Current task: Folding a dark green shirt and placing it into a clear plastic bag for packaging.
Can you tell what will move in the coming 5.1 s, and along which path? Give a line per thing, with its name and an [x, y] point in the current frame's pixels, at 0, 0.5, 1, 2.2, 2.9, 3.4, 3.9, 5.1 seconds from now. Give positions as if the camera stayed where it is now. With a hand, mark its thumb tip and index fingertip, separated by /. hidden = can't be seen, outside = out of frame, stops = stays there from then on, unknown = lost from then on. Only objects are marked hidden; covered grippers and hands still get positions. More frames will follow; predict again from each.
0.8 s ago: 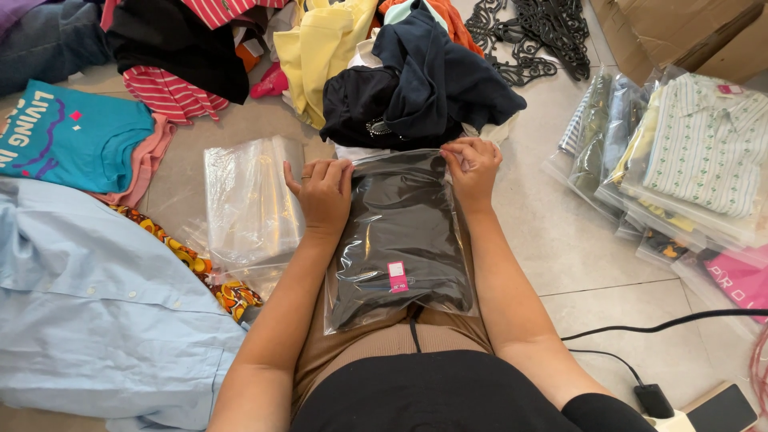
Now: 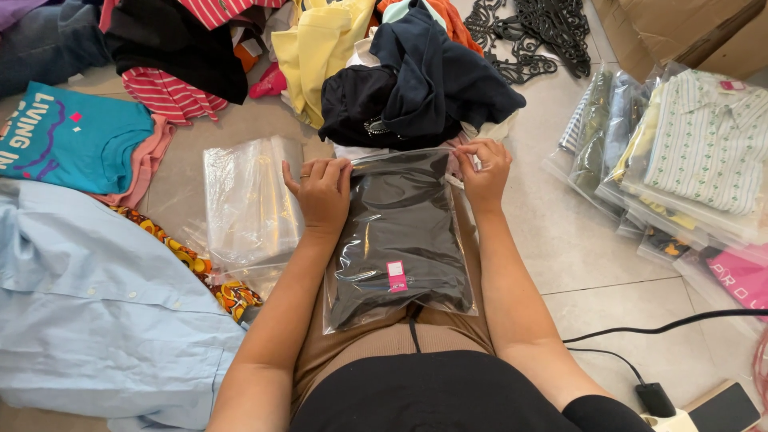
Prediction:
clear plastic bag with dark green shirt: [400, 240] [399, 240] [399, 240] [406, 245] [403, 230] [407, 234] [421, 214] [419, 212]
left hand: [353, 163]/[349, 163] [353, 164]/[349, 164] [353, 164]/[350, 163] [371, 165]/[364, 170] [360, 162]/[355, 167] [350, 159]/[348, 155] [347, 182]/[340, 177] [327, 193]/[334, 155]
right hand: [451, 149]/[457, 151] [445, 152]/[451, 151] [435, 151]/[445, 146] [400, 155]/[415, 156] [533, 135]/[542, 141] [439, 148]/[447, 148] [478, 143]/[484, 154] [505, 214]/[512, 206]

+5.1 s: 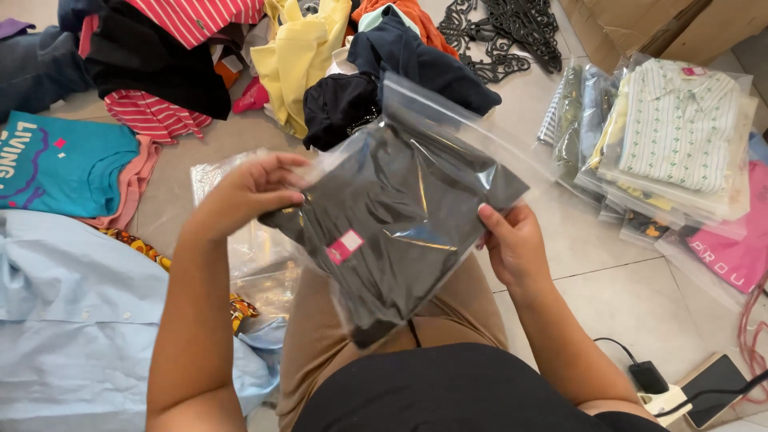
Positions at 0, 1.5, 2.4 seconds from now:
clear plastic bag with dark green shirt: [396, 214] [375, 213] [391, 238]
left hand: [303, 201]/[309, 164] [293, 227]/[298, 219] [296, 235]/[299, 242]
right hand: [479, 209]/[485, 201] [467, 178]/[461, 182] [459, 212]/[460, 224]

